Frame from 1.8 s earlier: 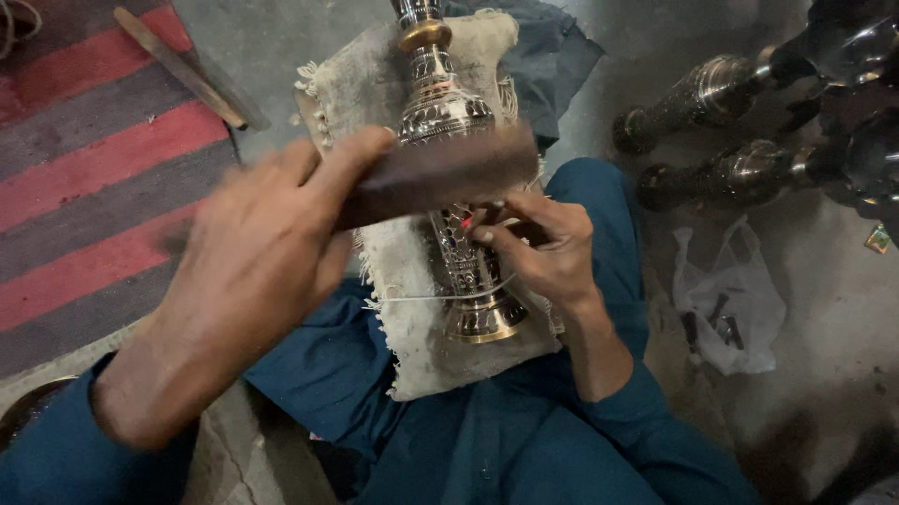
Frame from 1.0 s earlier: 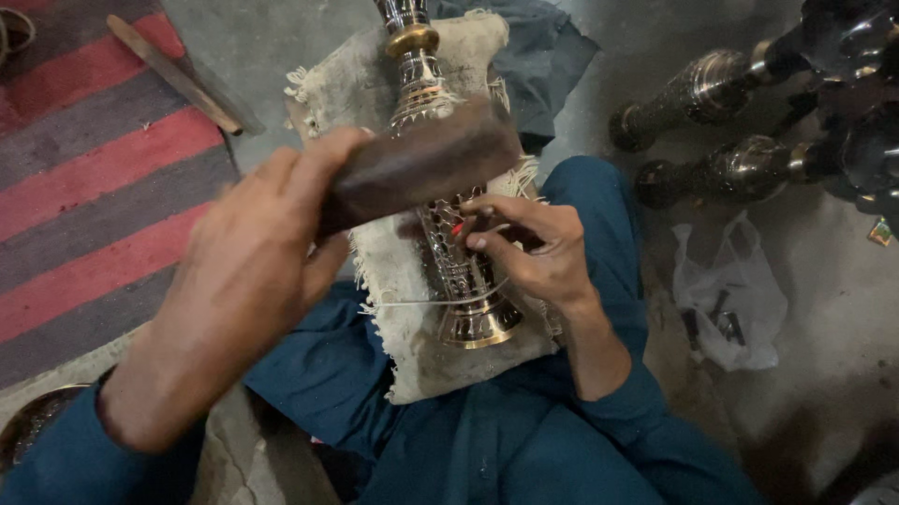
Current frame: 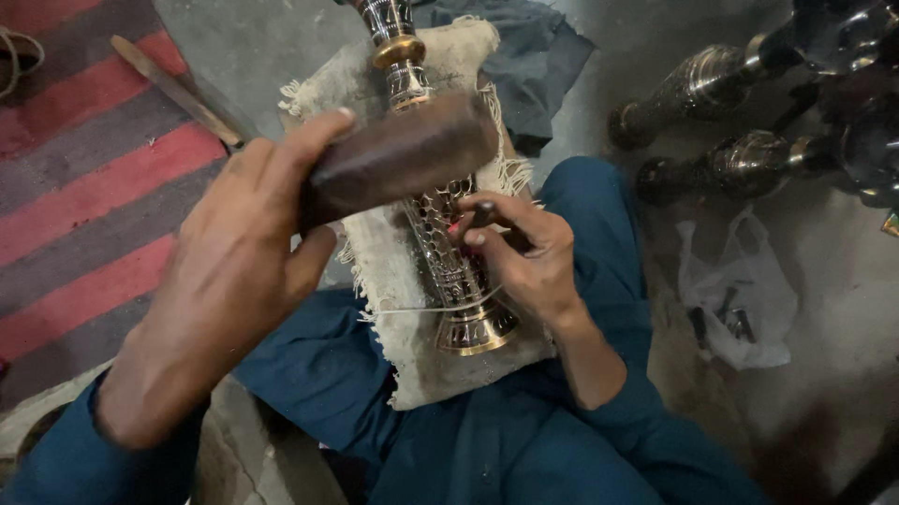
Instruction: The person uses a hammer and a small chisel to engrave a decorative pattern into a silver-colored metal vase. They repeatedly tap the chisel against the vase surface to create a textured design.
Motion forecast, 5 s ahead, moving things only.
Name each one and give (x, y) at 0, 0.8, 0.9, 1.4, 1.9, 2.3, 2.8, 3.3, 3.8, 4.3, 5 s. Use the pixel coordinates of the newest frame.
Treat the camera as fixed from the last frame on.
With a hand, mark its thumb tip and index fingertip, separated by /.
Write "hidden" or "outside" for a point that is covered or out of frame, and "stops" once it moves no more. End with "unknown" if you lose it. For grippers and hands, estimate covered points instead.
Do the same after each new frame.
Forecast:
dark wooden mallet stick: (344, 180) (324, 285) (336, 304) (326, 314) (326, 314) (352, 299) (325, 234) (299, 237) (307, 233) (325, 208) (325, 190)
small metal chisel: (475, 219) (523, 191) (519, 193) (518, 193) (470, 215) (469, 215) (468, 214) (467, 215) (466, 215) (465, 215) (468, 204)
left hand: (325, 220)/(340, 123) (321, 318)/(324, 263) (341, 325)/(342, 270) (538, 328)/(538, 311) (450, 316)/(441, 285) (355, 324)/(348, 273) (338, 275)/(313, 180) (324, 257)/(336, 182) (315, 230)/(333, 171) (309, 230)/(324, 166) (311, 220)/(323, 146)
right hand: (470, 235)/(467, 202) (524, 193)/(518, 170) (512, 198)/(510, 174) (510, 199)/(512, 176) (470, 229)/(459, 195) (467, 229)/(460, 199) (466, 228)/(461, 195) (467, 232)/(464, 207) (468, 230)/(467, 206) (469, 229)/(460, 195) (466, 222)/(463, 192)

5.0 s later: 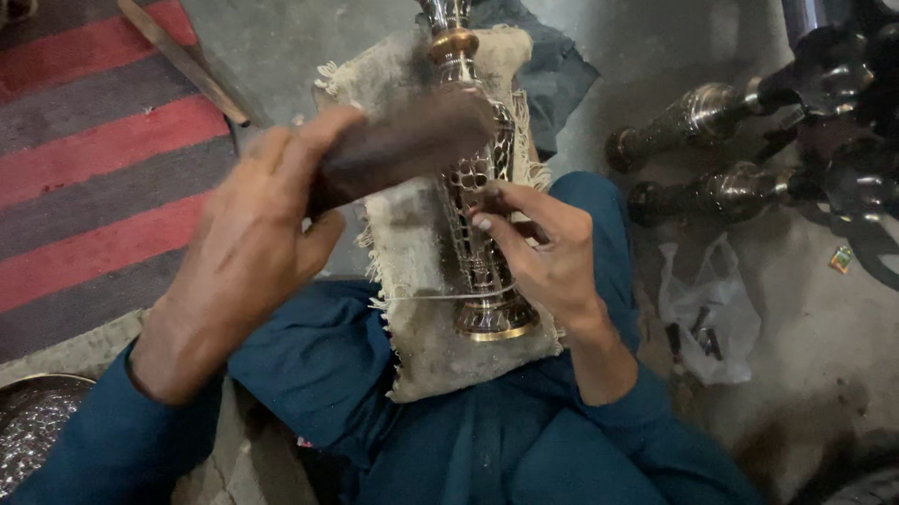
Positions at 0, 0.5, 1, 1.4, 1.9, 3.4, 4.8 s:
dark wooden mallet stick: (358, 168) (323, 232) (307, 229) (348, 260) (326, 263) (334, 237) (289, 223)
small metal chisel: (486, 201) (524, 186) (462, 219) (463, 217) (460, 211) (462, 214) (499, 208)
left hand: (331, 199)/(359, 126) (360, 257)/(331, 189) (366, 267)/(339, 229) (357, 294)/(327, 220) (329, 289)/(319, 217) (339, 267)/(329, 195) (355, 258)/(321, 192)
right hand: (481, 218)/(482, 189) (520, 193)/(510, 171) (470, 242)/(460, 204) (474, 236)/(462, 202) (465, 229)/(449, 195) (465, 237)/(456, 206) (492, 220)/(486, 195)

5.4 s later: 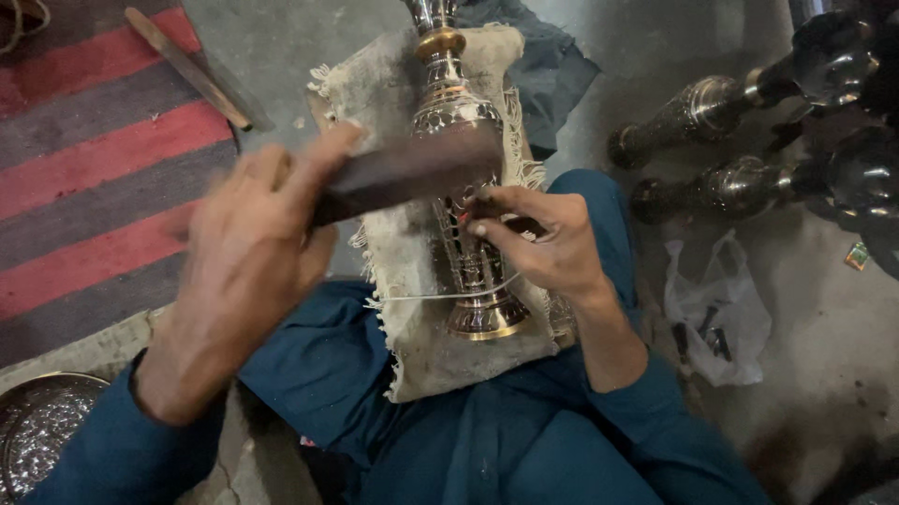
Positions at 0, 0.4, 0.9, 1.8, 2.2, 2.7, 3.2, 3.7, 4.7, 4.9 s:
dark wooden mallet stick: (337, 189) (341, 186) (331, 193) (316, 189) (312, 185) (325, 185) (373, 185) (398, 149) (397, 153) (388, 154)
small metal chisel: (473, 209) (474, 205) (474, 207) hidden hidden (482, 205) (492, 217) stops
left hand: (339, 214)/(352, 137) (329, 234)/(331, 135) (327, 221)/(344, 144) (333, 197)/(351, 128) (324, 201)/(347, 129) (310, 211)/(327, 146) (352, 232)/(356, 163) (349, 157)/(401, 114) (351, 180)/(392, 111) (345, 178)/(388, 116)

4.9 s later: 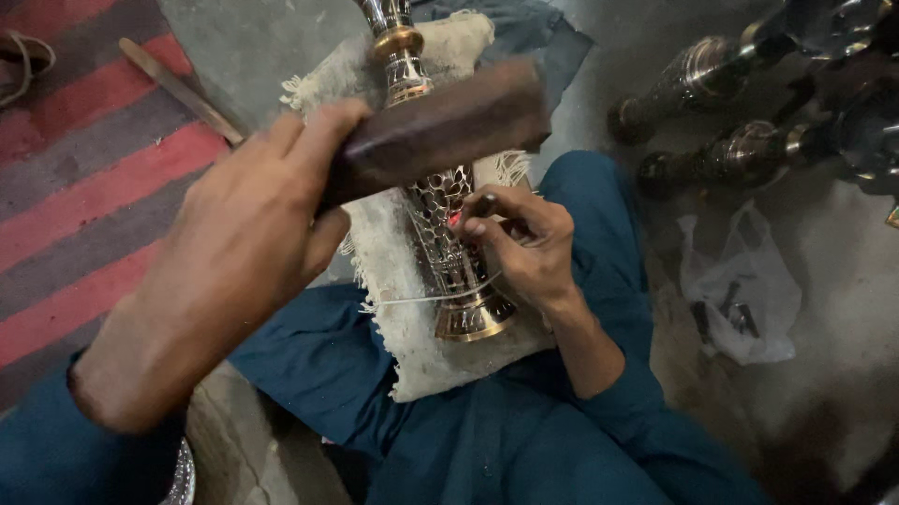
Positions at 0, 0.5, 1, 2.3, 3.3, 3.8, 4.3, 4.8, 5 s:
dark wooden mallet stick: (362, 161) (297, 173) (331, 172) (323, 269) (322, 268) (293, 262) (316, 263) (306, 257) (305, 256)
small metal chisel: (478, 210) (473, 212) (499, 195) (438, 216) stops
left hand: (323, 190)/(357, 123) (329, 175)/(371, 120) (305, 215)/(310, 136) (343, 301)/(292, 239) (313, 306)/(303, 226) (316, 297)/(255, 229) (317, 273)/(282, 213) (302, 262)/(296, 215) (297, 274)/(293, 219)
right hand: (470, 221)/(470, 198) (471, 223)/(465, 203) (499, 197)/(492, 185) (457, 225)/(432, 200) (452, 236)/(428, 219) (447, 226)/(426, 197) (448, 231)/(425, 203) stops

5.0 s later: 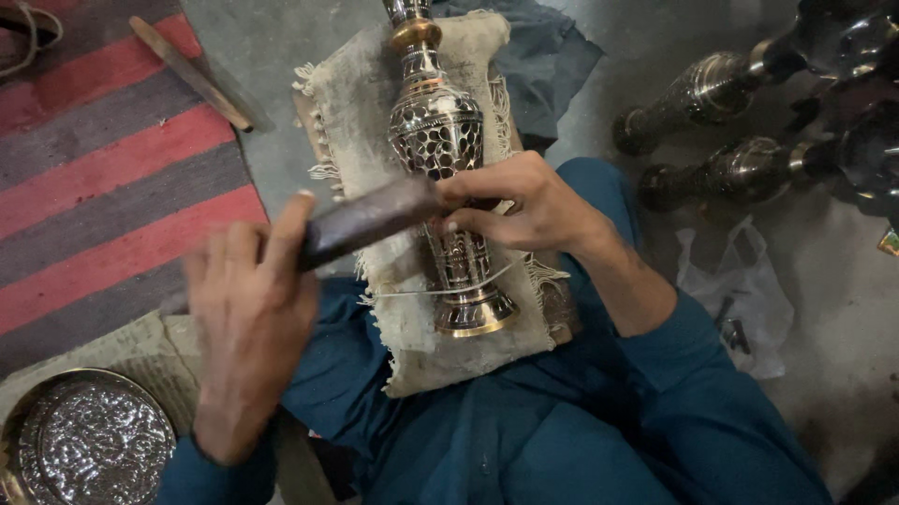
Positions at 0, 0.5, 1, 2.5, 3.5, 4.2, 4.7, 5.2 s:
dark wooden mallet stick: (306, 244) (308, 236) (305, 238) (306, 206) (297, 201) (290, 187) (297, 197) (286, 216)
small metal chisel: (438, 210) (438, 208) (439, 209) (445, 190) hidden (439, 182) (478, 156) (519, 129)
left hand: (296, 262)/(296, 206) (299, 248)/(287, 188) (296, 257)/(294, 189) (298, 232)/(302, 154) (303, 215)/(303, 155) (307, 218)/(269, 131) (297, 213)/(308, 148) (289, 262)/(260, 186)
right hand: (452, 225)/(430, 203) (453, 225)/(432, 200) (454, 223)/(432, 200) (449, 210)/(441, 191) (447, 209)/(435, 185) (445, 206)/(435, 171) (443, 200)/(431, 172) (520, 123)/(511, 115)

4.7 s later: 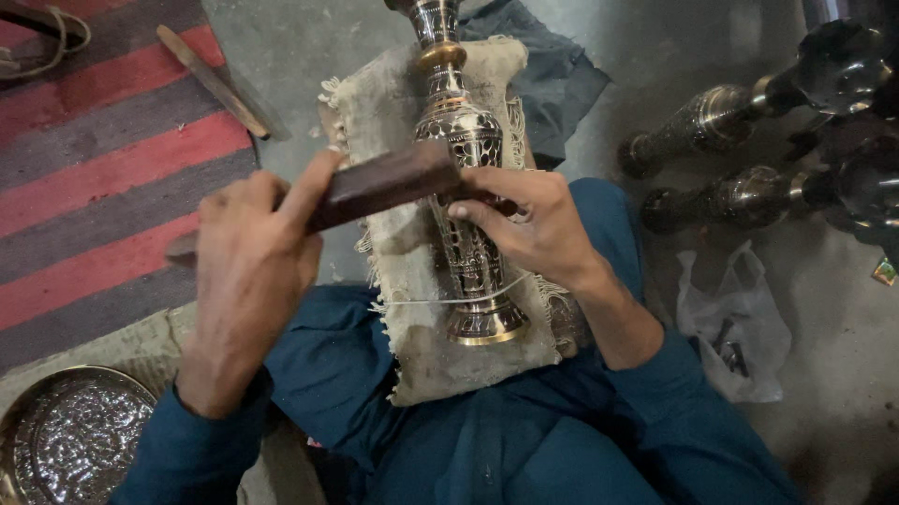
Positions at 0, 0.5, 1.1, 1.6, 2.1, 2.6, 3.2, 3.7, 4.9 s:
dark wooden mallet stick: (317, 203) (302, 222) (345, 294) (341, 304) (341, 304) (352, 293) (348, 234) (312, 222) (327, 206)
small metal chisel: (493, 172) (533, 148) (552, 161) (559, 160) (562, 235) (509, 233) (502, 224) (497, 228) hidden
left hand: (314, 220)/(330, 157) (301, 267)/(279, 191) (379, 297)/(355, 244) (536, 332)/(538, 318) (524, 346)/(535, 332) (365, 310)/(347, 262) (339, 278)/(338, 205) (333, 205)/(395, 149) (347, 186)/(387, 146)
right hand: (456, 213)/(446, 185) (534, 142)/(525, 134) (526, 155)/(536, 143) (567, 162)/(570, 156) (560, 238)/(564, 220) (505, 238)/(507, 210) (488, 236)/(499, 214) (487, 230)/(498, 208) (485, 232)/(489, 212)

